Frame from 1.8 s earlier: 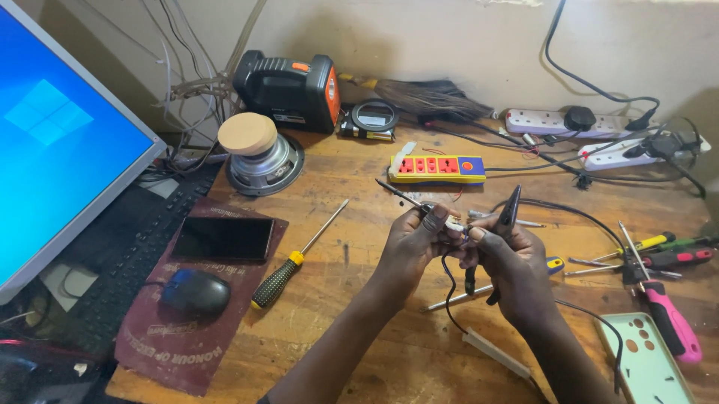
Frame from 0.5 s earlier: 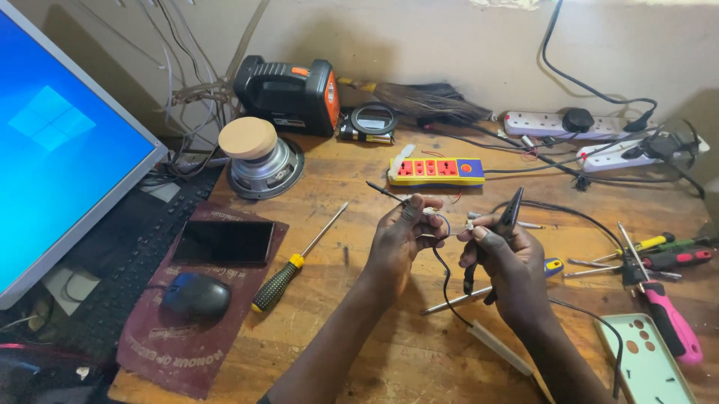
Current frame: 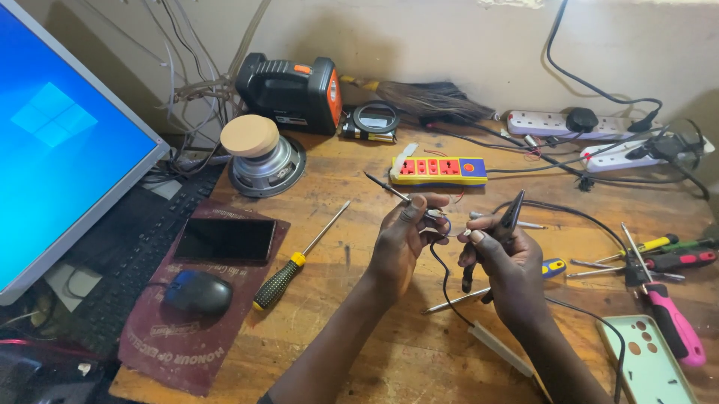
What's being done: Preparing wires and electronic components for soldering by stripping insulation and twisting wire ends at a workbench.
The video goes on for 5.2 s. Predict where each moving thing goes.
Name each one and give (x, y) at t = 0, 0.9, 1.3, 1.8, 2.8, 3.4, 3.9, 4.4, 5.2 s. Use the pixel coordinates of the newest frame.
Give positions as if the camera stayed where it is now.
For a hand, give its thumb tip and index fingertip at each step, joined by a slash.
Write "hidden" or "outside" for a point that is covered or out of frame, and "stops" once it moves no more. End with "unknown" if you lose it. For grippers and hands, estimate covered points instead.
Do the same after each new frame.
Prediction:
soldering iron with black cord: (413, 203) (399, 211) (408, 221) stops
black needle-nose pliers: (503, 231) (488, 238) (479, 241) (467, 246) stops
left hand: (419, 198)/(446, 200) (417, 205)/(411, 213) (431, 235)/(435, 228) (405, 224)/(413, 225) (436, 253)/(435, 247) (435, 250)/(431, 245) (431, 247)/(431, 250) (427, 243)/(436, 237) (432, 246)/(431, 244)
right hand: (477, 237)/(470, 227) (455, 233)/(457, 231) (446, 243)/(452, 245) (442, 259)/(441, 257) (442, 246)/(442, 246) (440, 252)/(441, 251) (441, 249)/(443, 247) (439, 252)/(443, 248) (437, 256)/(438, 253)

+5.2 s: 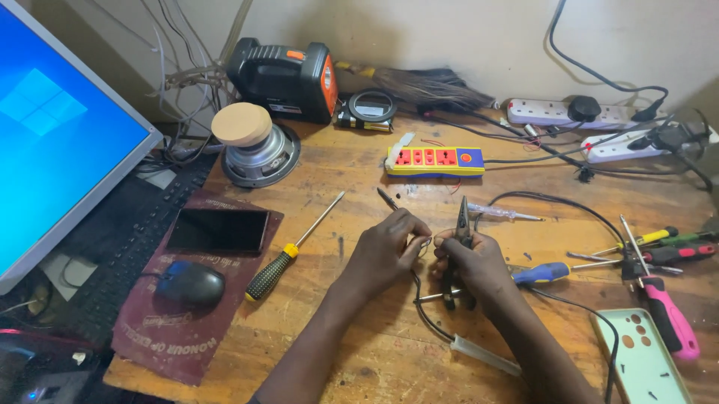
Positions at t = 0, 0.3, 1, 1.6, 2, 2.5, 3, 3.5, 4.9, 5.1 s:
black needle-nose pliers: (462, 237) (460, 237) (457, 237) (459, 240) (462, 239) (464, 238) (458, 238) (457, 240) (475, 231) (477, 231)
left hand: (426, 239)/(425, 237) (422, 234)/(421, 239) (413, 229)/(412, 228) (433, 249)/(425, 246) (437, 251)/(431, 247) (438, 245)/(432, 248) (429, 251)/(429, 247) (424, 261)/(428, 249) (425, 235)/(433, 220) (437, 236)/(437, 237)
right hand: (431, 249)/(432, 246) (436, 251)/(435, 248) (437, 249)/(434, 252) (435, 255)/(435, 256) (442, 252)/(440, 257) (444, 242)/(448, 254) (442, 246)/(444, 255) (443, 247)/(447, 257) (451, 236)/(443, 226) (445, 241)/(446, 230)

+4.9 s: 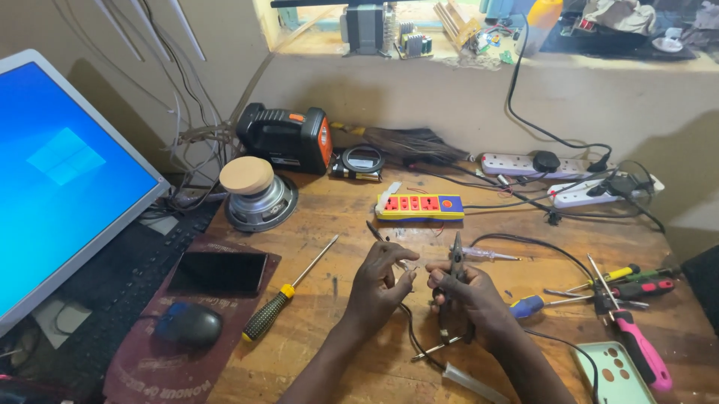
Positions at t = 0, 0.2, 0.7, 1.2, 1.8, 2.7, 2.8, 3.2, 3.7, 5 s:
black needle-nose pliers: (456, 270) (458, 270) (464, 269) (464, 269) (461, 270) (460, 270) (460, 271) (461, 273) (463, 279) (614, 260)
left hand: (411, 274)/(418, 260) (422, 274)/(421, 275) (429, 283)/(425, 281) (429, 281)/(429, 282) (429, 280)/(430, 291) (429, 281)/(428, 287) (430, 281)/(429, 287) (434, 282)/(425, 297) (436, 289)/(427, 304) (430, 286)/(436, 291)
right hand: (435, 275)/(428, 266) (430, 279)/(430, 270) (438, 276)/(430, 267) (438, 277)/(431, 268) (437, 276)/(429, 269) (435, 275)/(432, 273) (436, 275)/(432, 272) (437, 278)/(436, 278) (445, 286)/(443, 288) (590, 245)/(588, 249)

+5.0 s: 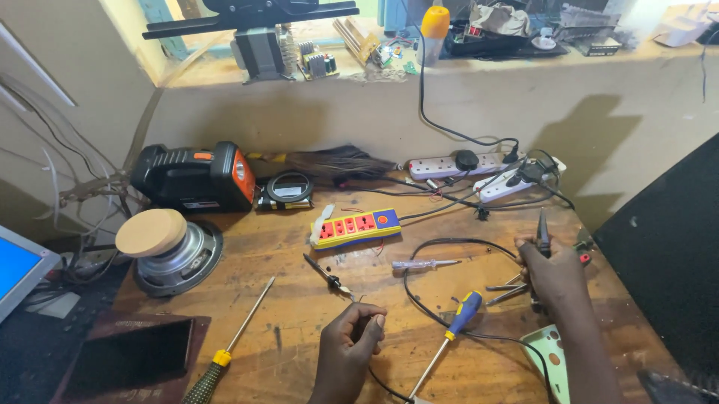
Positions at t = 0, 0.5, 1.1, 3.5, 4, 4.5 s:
black needle-nose pliers: (543, 249) (475, 264) (478, 268) (478, 278) stops
black plastic tray of electronic parts: (490, 42) (490, 42) (490, 42) (488, 41) (507, 2) (433, 166)
crumpled brown paper: (499, 20) (499, 20) (499, 20) (504, 18) outside (464, 145)
right hand: (520, 239)/(519, 242) (468, 276)/(468, 253) (473, 277)/(472, 262) (487, 49)/(490, 38) (524, 11)/(524, 3) (472, 197)/(463, 178)

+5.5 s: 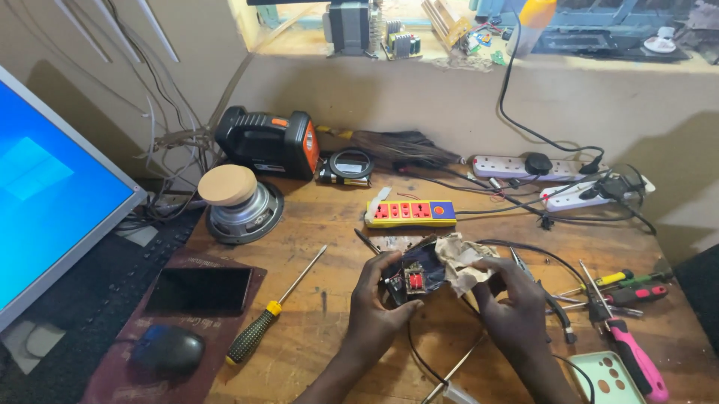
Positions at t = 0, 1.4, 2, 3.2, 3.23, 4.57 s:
black plastic tray of electronic parts: (416, 276) (423, 275) (422, 281) (413, 282) (414, 283) (434, 275)
crumpled brown paper: (464, 261) (443, 270) (480, 261) (461, 254) (461, 255) (475, 274)
left hand: (421, 303)/(402, 254) (421, 300)/(406, 260) (435, 308)/(410, 259) (432, 304)/(406, 258) (432, 305)/(406, 258) (448, 294)/(429, 245)
right hand: (475, 277)/(476, 268) (419, 302)/(448, 269) (450, 286)/(482, 267) (443, 284)/(457, 264) (445, 283)/(459, 265) (462, 297)/(470, 245)

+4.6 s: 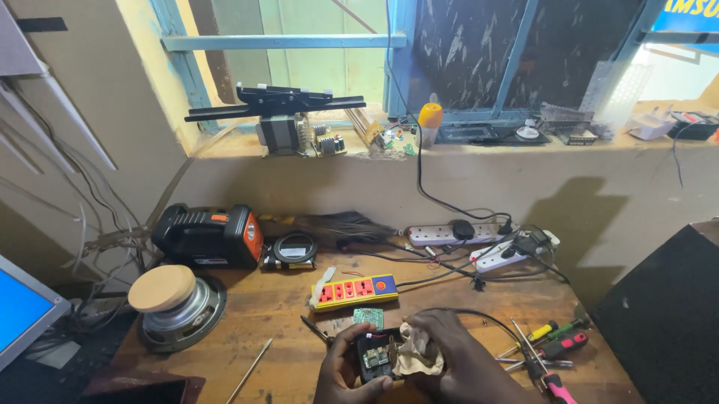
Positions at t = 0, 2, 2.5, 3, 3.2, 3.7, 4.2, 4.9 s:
soldering iron with black cord: (324, 337) hidden hidden (309, 330) (307, 331) (310, 325) stops
black plastic tray of electronic parts: (380, 357) (474, 128) stops
crumpled brown paper: (417, 351) (483, 113) stops
clear plastic piece: (566, 117) (561, 114) (557, 116) (576, 96) (586, 76) (581, 98) (600, 78) (551, 116)
right hand: (406, 379)/(406, 323) (561, 129)/(576, 115) (551, 130)/(567, 115) (581, 101)/(590, 91) (593, 96)/(608, 75) (586, 102)/(593, 91) (601, 103)/(609, 83) (561, 124)/(563, 106)

